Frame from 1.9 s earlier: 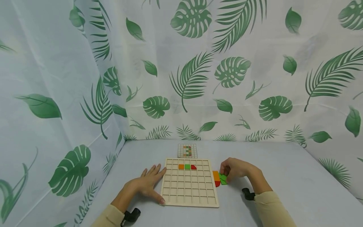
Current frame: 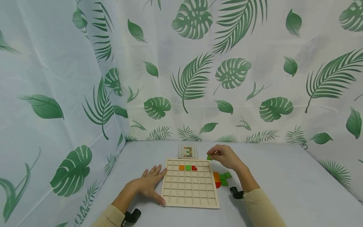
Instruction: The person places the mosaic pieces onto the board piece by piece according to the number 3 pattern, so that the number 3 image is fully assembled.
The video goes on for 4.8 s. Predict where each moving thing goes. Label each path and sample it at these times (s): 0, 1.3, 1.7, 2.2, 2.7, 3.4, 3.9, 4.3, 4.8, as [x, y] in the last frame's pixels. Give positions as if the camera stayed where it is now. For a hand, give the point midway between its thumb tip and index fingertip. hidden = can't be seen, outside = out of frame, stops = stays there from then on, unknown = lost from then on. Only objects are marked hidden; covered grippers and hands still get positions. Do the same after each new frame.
green square tile: [210, 158] [197, 162] [196, 167] [195, 170] [195, 173] stops
right hand: [214, 156] [202, 159] [201, 164] [200, 168] [200, 170] [201, 173] [201, 174] [200, 174] [200, 168]

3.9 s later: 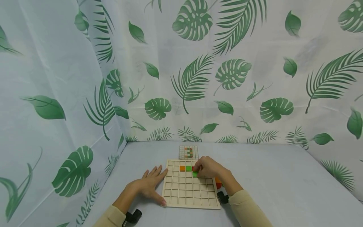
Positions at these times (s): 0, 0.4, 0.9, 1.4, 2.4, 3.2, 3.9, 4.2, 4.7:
right hand: [201, 174] [201, 174] [201, 168] [207, 164] [214, 166] [218, 170] [221, 173] stops

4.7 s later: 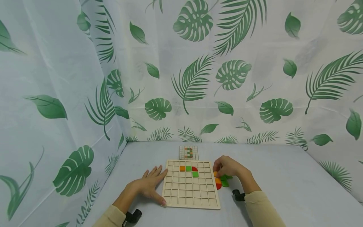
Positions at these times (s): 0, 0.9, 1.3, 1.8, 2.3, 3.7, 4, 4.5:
orange square tile: [216, 174] [215, 168] [207, 166] [201, 168] [198, 172] [196, 179] stops
right hand: [221, 174] [219, 166] [211, 165] [205, 166] [203, 171] [201, 177] stops

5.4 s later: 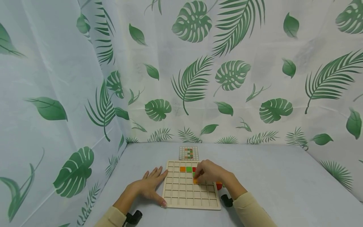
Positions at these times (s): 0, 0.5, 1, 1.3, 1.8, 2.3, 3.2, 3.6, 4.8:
right hand: [201, 180] [204, 173] [211, 168] [216, 169] [219, 171] [221, 175] [223, 181] [223, 180] [222, 177]

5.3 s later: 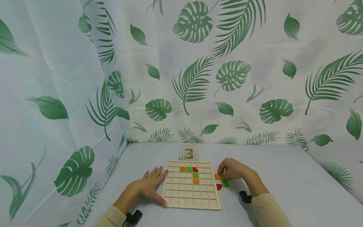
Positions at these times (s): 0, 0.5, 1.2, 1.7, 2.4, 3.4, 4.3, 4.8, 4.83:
green square tile: [223, 178] [223, 178] [222, 177] [220, 169] [203, 163] [193, 167] [189, 177] stops
right hand: [225, 178] [227, 178] [228, 177] [224, 168] [207, 161] [195, 169] [193, 175] stops

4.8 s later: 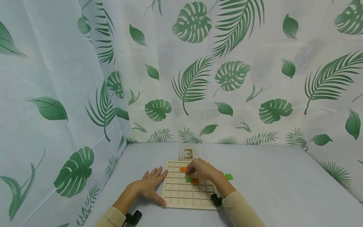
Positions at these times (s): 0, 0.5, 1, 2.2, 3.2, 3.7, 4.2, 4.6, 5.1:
right hand: [193, 176] [194, 179] [194, 181] [195, 174] [207, 167] [216, 166] [221, 166] [224, 166] [226, 169]

